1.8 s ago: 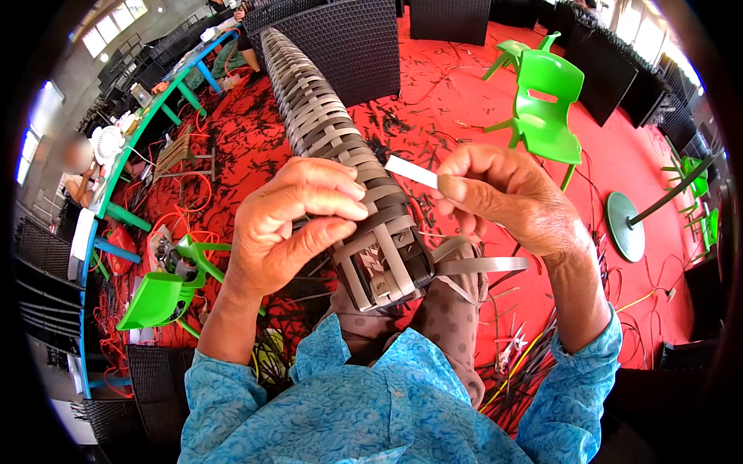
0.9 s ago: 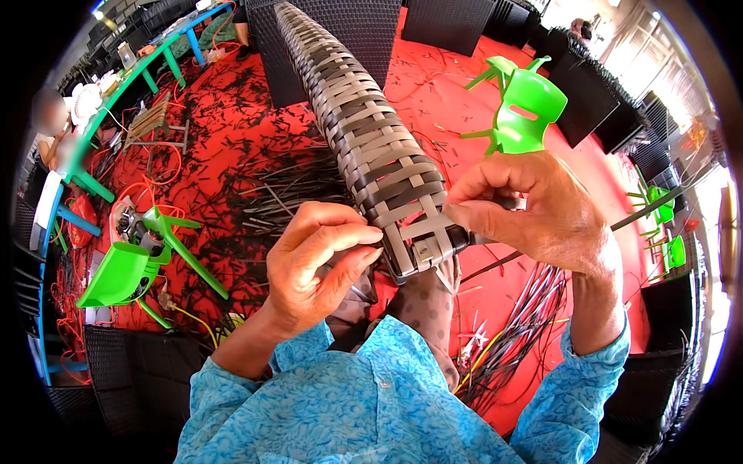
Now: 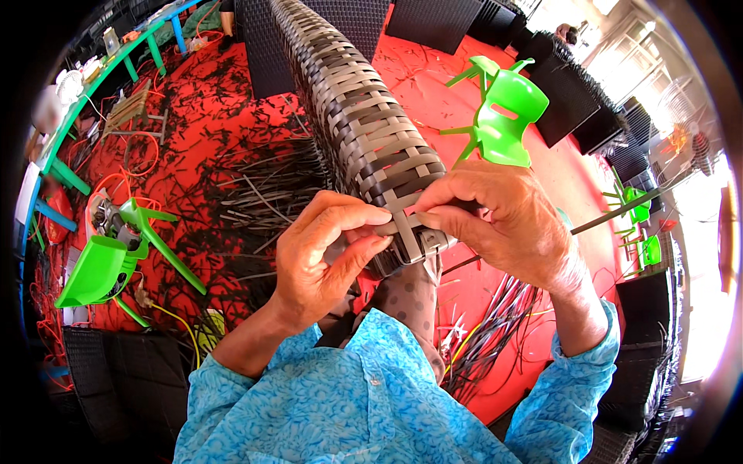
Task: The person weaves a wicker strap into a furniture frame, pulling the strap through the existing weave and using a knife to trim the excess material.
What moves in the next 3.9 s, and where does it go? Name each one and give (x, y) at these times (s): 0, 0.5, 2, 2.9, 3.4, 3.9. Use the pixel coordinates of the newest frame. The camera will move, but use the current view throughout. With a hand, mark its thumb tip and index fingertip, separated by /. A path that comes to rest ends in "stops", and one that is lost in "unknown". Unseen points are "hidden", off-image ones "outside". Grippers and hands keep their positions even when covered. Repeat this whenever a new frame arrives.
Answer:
woven wicker furniture panel: (354, 122) (360, 126) (360, 126) (379, 125) (373, 122) (372, 115)
long gray wicker strap: (404, 220) (372, 219) (328, 220) (407, 209) stops
left hand: (381, 240)/(382, 218) (274, 241)/(276, 235) (231, 237)/(234, 217) (360, 226)/(355, 246) (357, 243)/(351, 259) (358, 241)/(354, 256)
right hand: (426, 215)/(424, 202) (515, 161)/(501, 142) (472, 189)/(456, 166) (479, 176)/(425, 192) (443, 167)/(404, 198) (443, 155)/(386, 172)

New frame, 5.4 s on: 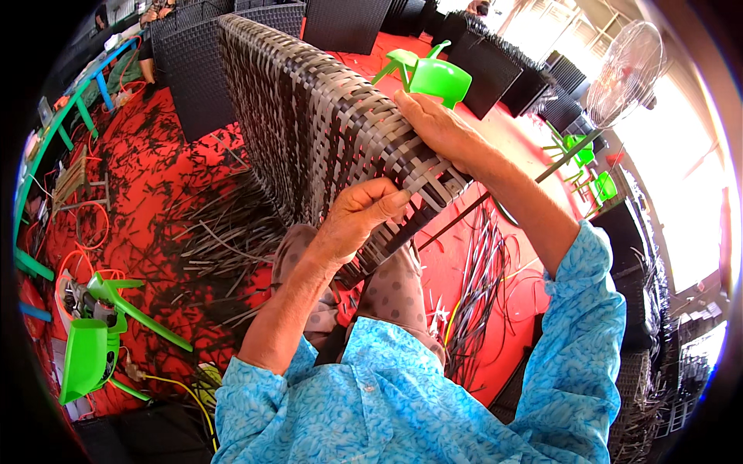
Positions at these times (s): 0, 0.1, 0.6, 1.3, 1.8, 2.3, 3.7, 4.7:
woven wicker furniture panel: (319, 133) (315, 131) (316, 135) (324, 141) (327, 145) (335, 141) (318, 163) (318, 163)
long gray wicker strap: (424, 182) (425, 179) (423, 180) (426, 179) (412, 199) (337, 238) (386, 314) (411, 210)
left hand: (402, 194)/(410, 208) (403, 196)/(411, 210) (409, 190)/(415, 205) (409, 197)/(412, 211) (387, 223)/(389, 235) (212, 295)/(211, 301) (257, 321)/(254, 321) (396, 238)/(395, 221)
right hand: (398, 94)/(394, 107) (411, 84)/(404, 87) (425, 181)/(416, 135) (467, 154)/(456, 129) (445, 185)/(437, 165) (457, 165)/(446, 145) (517, 290)/(512, 286) (469, 221)/(477, 218)

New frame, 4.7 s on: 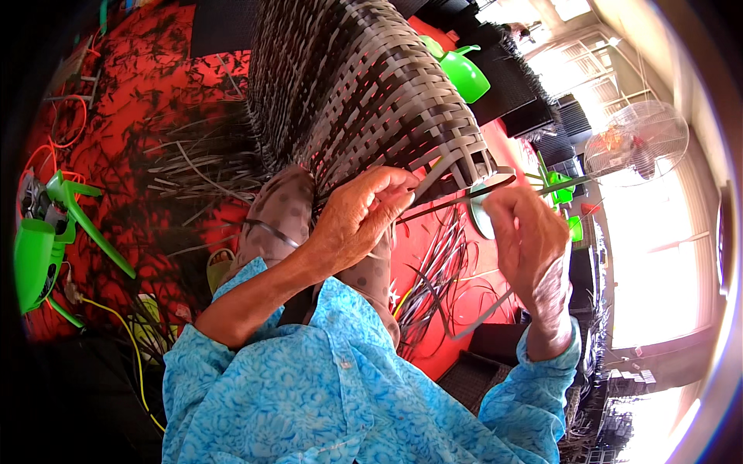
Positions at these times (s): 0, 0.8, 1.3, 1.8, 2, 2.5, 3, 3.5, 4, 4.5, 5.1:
woven wicker furniture panel: (354, 99) (342, 104) (351, 116) (352, 114) (351, 117) (346, 111) (346, 116) (344, 117) (342, 118) (339, 119) (346, 126)
long gray wicker strap: (435, 176) (449, 211) (464, 207) (448, 200) (446, 196) (422, 194) (436, 201) (434, 184) (414, 190) (398, 198) (414, 197)
left hand: (408, 201)/(410, 184) (449, 206)/(449, 169) (460, 205)/(450, 167) (455, 173)/(453, 175) (437, 178)/(436, 182) (414, 191)/(412, 194) (432, 188)/(444, 178) (430, 179)/(435, 182) (398, 195)/(394, 200) (387, 196)/(395, 200) (409, 193)/(420, 191)
right hand: (493, 205)/(500, 205) (476, 177)/(456, 144) (466, 151)/(476, 151) (467, 161)/(479, 152) (478, 165)/(476, 140) (444, 185)/(440, 176) (449, 174)/(453, 170) (440, 165)/(441, 165) (432, 167)/(432, 168) (413, 191)/(416, 185) (418, 178)/(424, 177)

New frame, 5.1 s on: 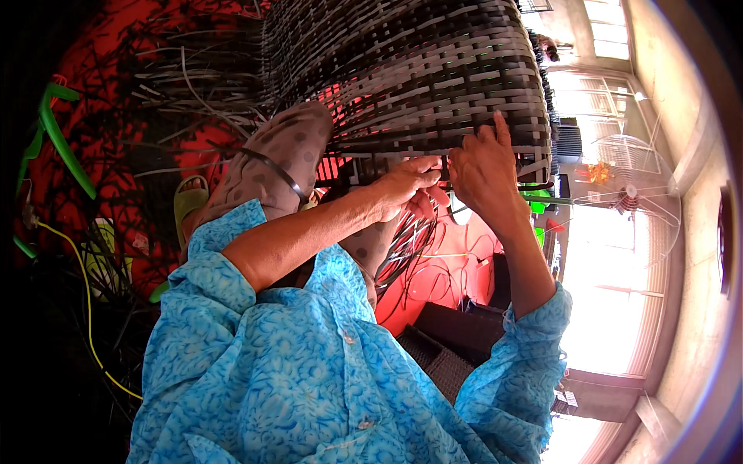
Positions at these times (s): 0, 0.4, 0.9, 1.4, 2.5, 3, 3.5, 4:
long gray wicker strap: (443, 176) (422, 176) (398, 170) (410, 176) (390, 172) (389, 170) (393, 170) (375, 168)
left hand: (438, 171)/(447, 171) (396, 166)/(396, 170) (379, 166)/(379, 170) (397, 167)/(406, 168) (378, 175)/(373, 177) (375, 168)/(380, 170) (388, 172)/(393, 166) (356, 173)/(355, 173)
right hand: (458, 161)/(463, 162) (460, 154)/(452, 143) (419, 174)/(424, 168) (427, 173)/(435, 173) (408, 165)/(408, 161) (400, 165)/(402, 160) (402, 166)/(407, 164) (403, 156)/(400, 146)

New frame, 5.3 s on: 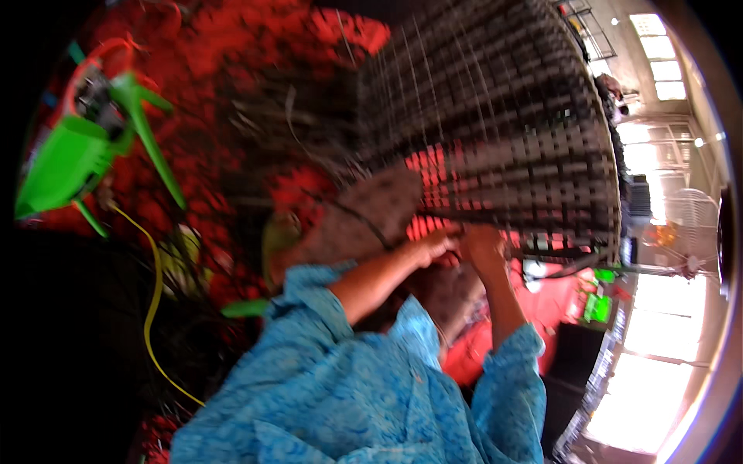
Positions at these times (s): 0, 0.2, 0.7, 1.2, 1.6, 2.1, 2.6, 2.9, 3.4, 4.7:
woven wicker furniture panel: (482, 133) (494, 116) (485, 104) (507, 137) (515, 186) (497, 188) (508, 190) (502, 188) (500, 189) (508, 165)
long gray wicker strap: (455, 237) (464, 244) (451, 239) (423, 237) (403, 237) (471, 238) (480, 242) stops
left hand: (464, 245)/(467, 242) (459, 247)/(458, 249) (431, 241)/(430, 241) (380, 237)/(378, 234) (331, 235)/(327, 227) (421, 235)/(433, 222) (446, 248)/(453, 233) (453, 250)/(456, 237) (458, 244)/(455, 244) (449, 241)/(442, 242)
right hand: (458, 244)/(468, 241) (463, 251)/(467, 249) (461, 237)/(466, 233) (468, 260)/(476, 248) (498, 248)/(513, 240) (503, 248)/(508, 237) (515, 247)/(517, 238) (517, 251)/(523, 238) (520, 251)/(521, 238) (504, 246)/(495, 246)

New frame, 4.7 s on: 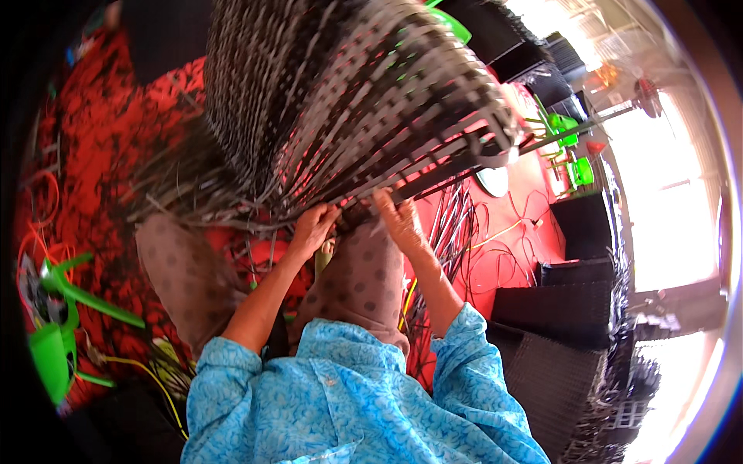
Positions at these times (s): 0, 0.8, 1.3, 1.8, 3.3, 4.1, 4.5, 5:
woven wicker furniture panel: (342, 104) (357, 88) (358, 61) (355, 32) (337, 106) (341, 100) (442, 195) (431, 188)
long gray wicker strap: (354, 200) (397, 182) (397, 182) (397, 182) (397, 182) (397, 182) (397, 182) (344, 234)
left hand: (337, 213)/(331, 217) (286, 194)/(282, 180) (447, 145)/(466, 107) (429, 142)/(498, 124) (334, 222)/(330, 215) (542, 158)/(528, 89) (484, 144)/(457, 59) (466, 312)/(370, 138)
right hand: (377, 191)/(372, 195) (425, 177)/(427, 152) (410, 186)/(414, 164) (398, 195)/(402, 177) (395, 193)/(396, 172) (351, 226)/(363, 189) (509, 241)/(507, 204) (452, 231)/(395, 240)

